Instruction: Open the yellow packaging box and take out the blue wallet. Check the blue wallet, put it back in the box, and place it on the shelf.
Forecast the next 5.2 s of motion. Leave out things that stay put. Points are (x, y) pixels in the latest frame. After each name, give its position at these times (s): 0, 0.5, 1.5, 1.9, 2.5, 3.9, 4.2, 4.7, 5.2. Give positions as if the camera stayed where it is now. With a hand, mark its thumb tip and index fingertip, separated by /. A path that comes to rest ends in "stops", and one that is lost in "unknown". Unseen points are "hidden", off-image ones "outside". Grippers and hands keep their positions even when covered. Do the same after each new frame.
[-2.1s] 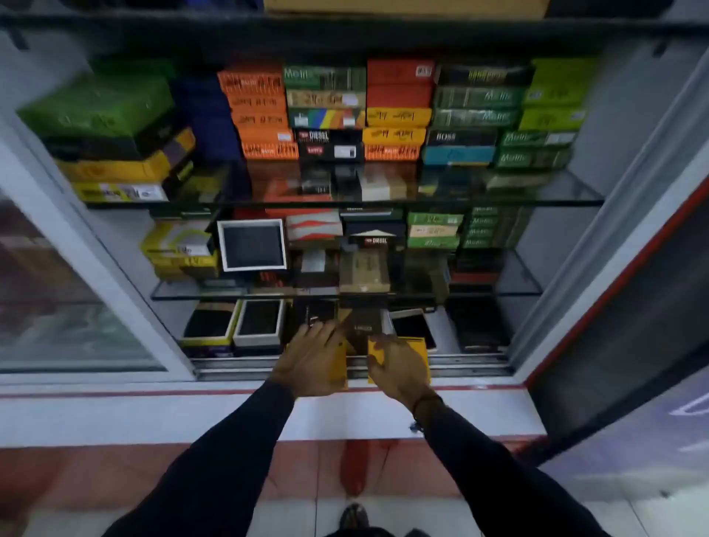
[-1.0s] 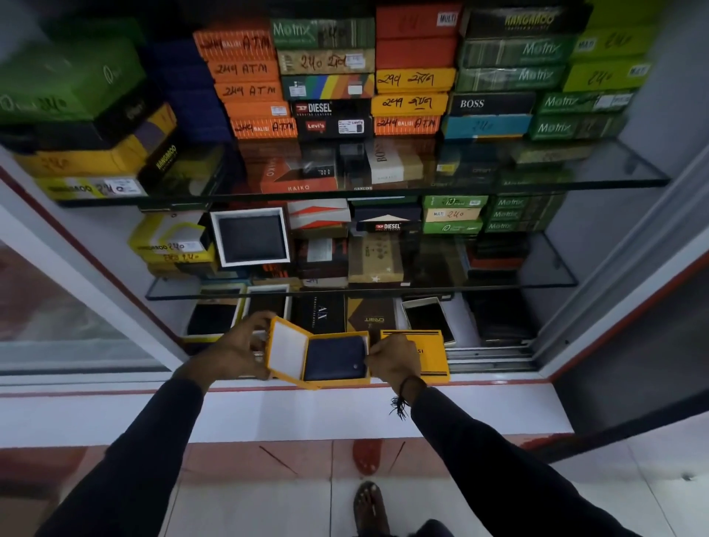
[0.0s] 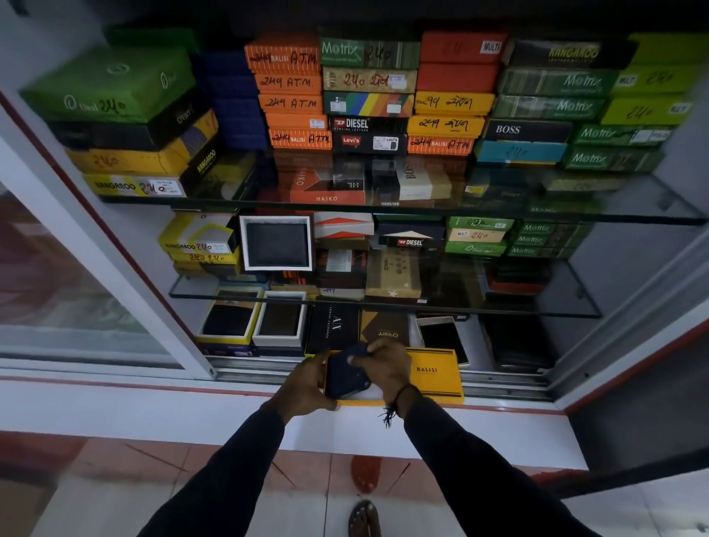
yellow wallet box: (346, 383) (359, 390) (359, 390) (359, 390) (359, 390) (355, 377) (360, 362) (387, 279) (384, 243)
blue wallet: (347, 372) (375, 336) (372, 342) (375, 354) (397, 357) (355, 377) (358, 360) (385, 281) (384, 243)
left hand: (339, 412)/(338, 360) (349, 352)/(358, 345) (352, 369)/(351, 354) (355, 378)/(364, 359) (374, 378)/(372, 318) (323, 384)/(328, 374) (333, 342)/(327, 346) (359, 254)/(358, 262) (356, 234)/(351, 233)
right hand: (346, 358)/(364, 352) (390, 340)/(378, 342) (364, 358)/(357, 364) (420, 334)/(415, 333) (418, 350)/(410, 343) (373, 363)/(378, 364) (374, 349)/(389, 342) (405, 266)/(428, 256) (420, 239)/(427, 227)

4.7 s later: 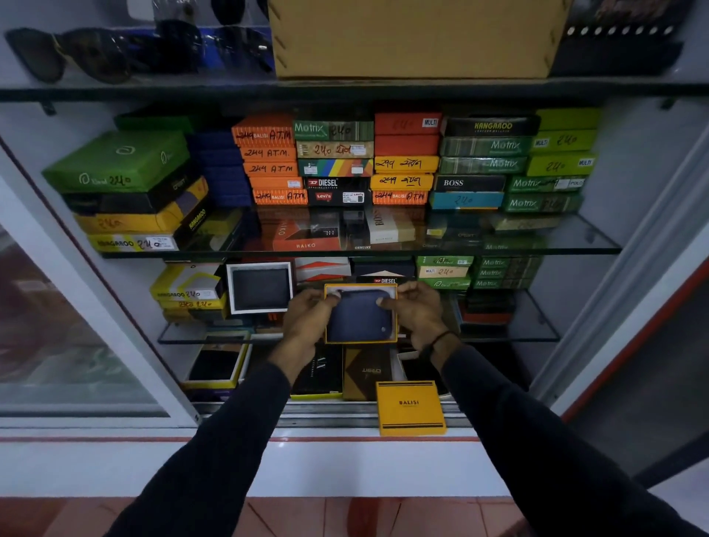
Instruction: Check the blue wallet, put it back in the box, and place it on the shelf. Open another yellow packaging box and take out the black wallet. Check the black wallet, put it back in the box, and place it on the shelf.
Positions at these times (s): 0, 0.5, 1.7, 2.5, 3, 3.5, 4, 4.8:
yellow wallet box: (361, 314) (359, 281) stops
blue wallet: (360, 317) (359, 283) stops
yellow wallet box: (410, 406) (410, 406) (402, 410) (351, 409) (359, 410) (368, 419) stops
black wallet: hidden hidden (408, 415) (408, 415) (358, 410) (371, 388) (373, 380) (366, 386)
left hand: (336, 293)/(335, 301) (333, 276)/(329, 275) (383, 427)/(381, 359) (348, 459)/(327, 409) (342, 442)/(340, 398) (347, 395)/(351, 373) (341, 371)/(357, 378) (325, 404)/(333, 391)
right hand: (377, 302)/(397, 292) (392, 278)/(397, 267) (434, 422)/(432, 418) (381, 412)/(383, 408) (366, 400)/(379, 399) (394, 383)/(394, 383) (377, 387)/(368, 383) (341, 396)/(338, 398)

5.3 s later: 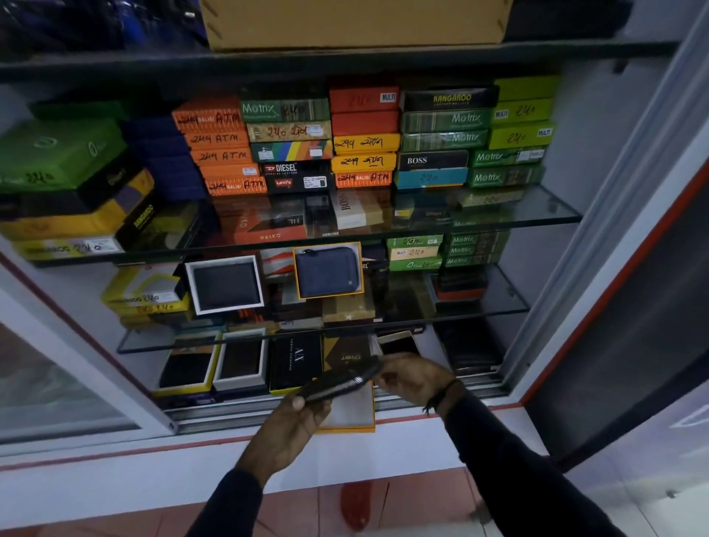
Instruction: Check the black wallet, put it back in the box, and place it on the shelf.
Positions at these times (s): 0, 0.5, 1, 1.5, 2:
yellow wallet box: (348, 412) (348, 412) (348, 412) (344, 401) (349, 398)
black wallet: (339, 381) (355, 381) (357, 388) (345, 399) (349, 395)
left hand: (315, 412)/(331, 389) (331, 402)/(328, 356) (332, 403)/(343, 382) (324, 397)/(322, 405) (332, 391)/(329, 392)
right hand: (369, 369)/(362, 369) (383, 369)/(378, 374) (384, 388)/(379, 378) (360, 396)/(370, 382) (363, 394)/(374, 388)

